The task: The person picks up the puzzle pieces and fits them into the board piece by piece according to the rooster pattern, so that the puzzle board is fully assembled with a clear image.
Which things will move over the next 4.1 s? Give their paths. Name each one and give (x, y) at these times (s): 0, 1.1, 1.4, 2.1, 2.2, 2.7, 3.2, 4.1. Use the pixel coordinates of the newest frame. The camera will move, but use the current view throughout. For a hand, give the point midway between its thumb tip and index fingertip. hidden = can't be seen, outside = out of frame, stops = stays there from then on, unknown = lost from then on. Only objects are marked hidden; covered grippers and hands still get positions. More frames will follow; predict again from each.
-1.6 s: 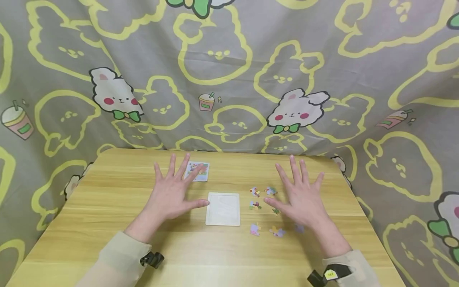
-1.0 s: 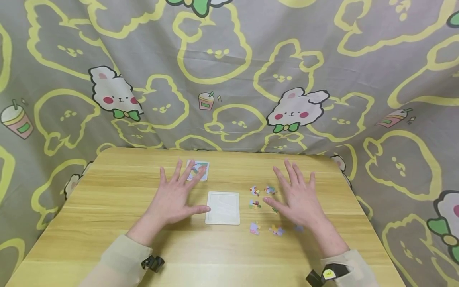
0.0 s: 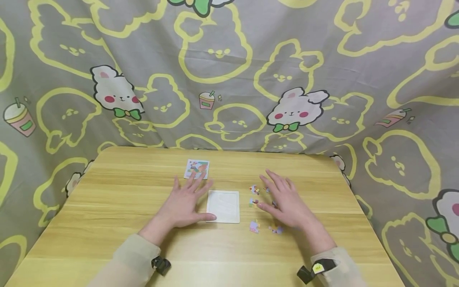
right hand: (260, 191) (255, 189) (255, 188) (254, 189) (253, 189) (254, 190) (253, 188) (249, 188)

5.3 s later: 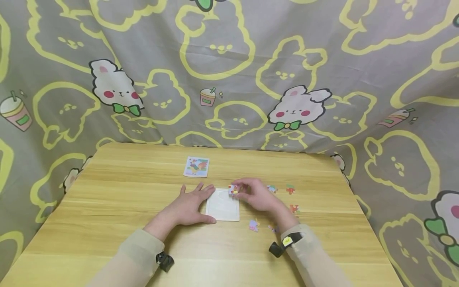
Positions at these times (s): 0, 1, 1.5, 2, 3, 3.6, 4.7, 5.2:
purple, white and yellow puzzle piece: (234, 191) (218, 195) stops
right hand: (233, 191) (216, 197) (215, 196) (216, 196) (221, 195) (236, 193) (269, 189) (272, 190)

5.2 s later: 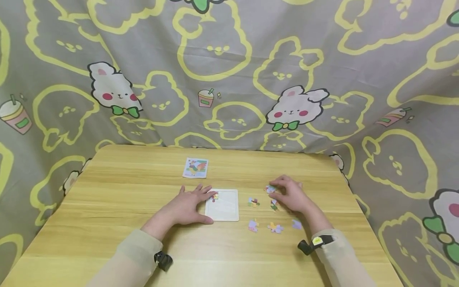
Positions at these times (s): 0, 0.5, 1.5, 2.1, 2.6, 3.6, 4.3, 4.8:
light blue and green puzzle piece: (270, 189) (270, 190) (269, 190) (264, 186) (258, 185) (238, 188) (226, 193) (225, 195)
right hand: (270, 191) (271, 191) (269, 192) (265, 187) (258, 187) (237, 192) (226, 194) (223, 196)

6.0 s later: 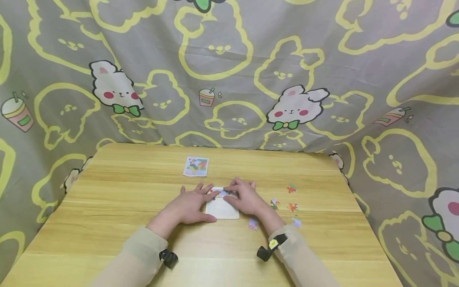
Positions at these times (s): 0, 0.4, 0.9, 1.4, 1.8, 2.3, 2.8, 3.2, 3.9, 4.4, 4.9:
right hand: (223, 194) (224, 194) (224, 194) (228, 193) (240, 195) (260, 193) (276, 191) (285, 190) (293, 188) stops

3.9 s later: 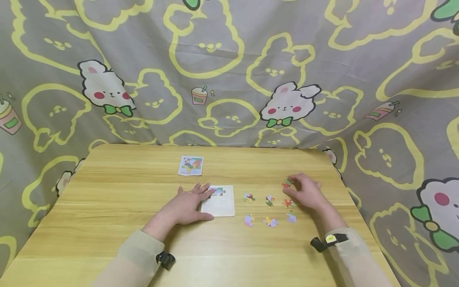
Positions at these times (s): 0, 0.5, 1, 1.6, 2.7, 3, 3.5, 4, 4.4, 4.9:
green and red puzzle piece: (288, 185) (286, 185) (284, 183) (282, 184) (260, 184) (254, 183) (244, 185) (235, 187) (230, 190) (227, 191)
right hand: (287, 185) (287, 185) (285, 185) (283, 185) (261, 185) (255, 185) (245, 186) (237, 188) (231, 191) (228, 192)

